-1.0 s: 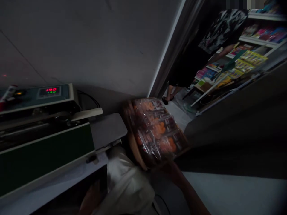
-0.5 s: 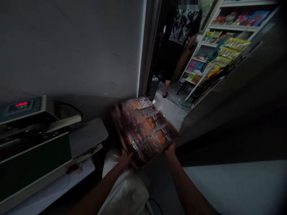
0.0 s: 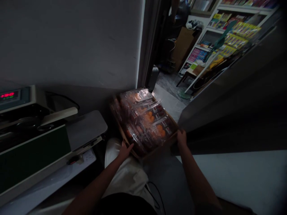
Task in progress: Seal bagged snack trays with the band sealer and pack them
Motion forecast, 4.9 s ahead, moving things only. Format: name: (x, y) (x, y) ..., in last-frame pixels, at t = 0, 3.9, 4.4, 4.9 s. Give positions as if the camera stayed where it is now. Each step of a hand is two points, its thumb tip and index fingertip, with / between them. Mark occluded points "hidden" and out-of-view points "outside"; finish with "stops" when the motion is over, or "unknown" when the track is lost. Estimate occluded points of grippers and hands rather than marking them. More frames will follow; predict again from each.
left hand: (132, 144)/(126, 139) (116, 127)/(111, 125) (112, 165)/(112, 158) (101, 181)/(104, 176)
right hand: (177, 131)/(178, 128) (179, 143)/(178, 147) (152, 120)/(154, 121) unknown

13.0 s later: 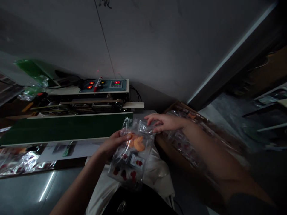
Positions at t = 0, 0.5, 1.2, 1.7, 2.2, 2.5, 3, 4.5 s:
snack tray in clear bag: (131, 154) (126, 163) (125, 160) (122, 161) (133, 137) (137, 134) (133, 127) (16, 132)
left hand: (132, 136)/(133, 136) (129, 137)/(132, 138) (125, 137)/(129, 136) (125, 135)/(128, 135) (125, 123)/(126, 122) (127, 117)/(125, 121) (127, 111)/(126, 113) (106, 130)/(105, 128)
right hand: (152, 134)/(148, 130) (143, 126)/(142, 130) (147, 129)/(144, 120) (148, 118)/(149, 124) (145, 124)/(146, 120) (146, 122)/(147, 113) (145, 113)/(146, 108) (176, 111)/(179, 112)

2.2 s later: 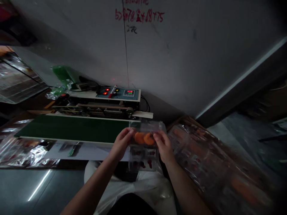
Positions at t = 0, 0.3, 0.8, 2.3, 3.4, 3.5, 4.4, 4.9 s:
snack tray in clear bag: (144, 147) (147, 144) (143, 136) (45, 126) (45, 126) (45, 126) hidden hidden
snack tray in clear bag: hidden hidden hidden (191, 151) (142, 138) (142, 138) (137, 137) (119, 134)
left hand: (135, 131)/(135, 129) (137, 125)/(133, 128) (136, 119)/(135, 121) (116, 135)/(114, 133) (137, 121)/(135, 121) (135, 119)/(133, 122) (130, 116)/(129, 120) unknown
right hand: (154, 135)/(154, 130) (154, 132)/(157, 124) (154, 124)/(155, 118) (185, 125)/(188, 127) (154, 124)/(154, 123) (154, 124)/(157, 118) (149, 121)/(149, 118) (143, 119)/(146, 116)

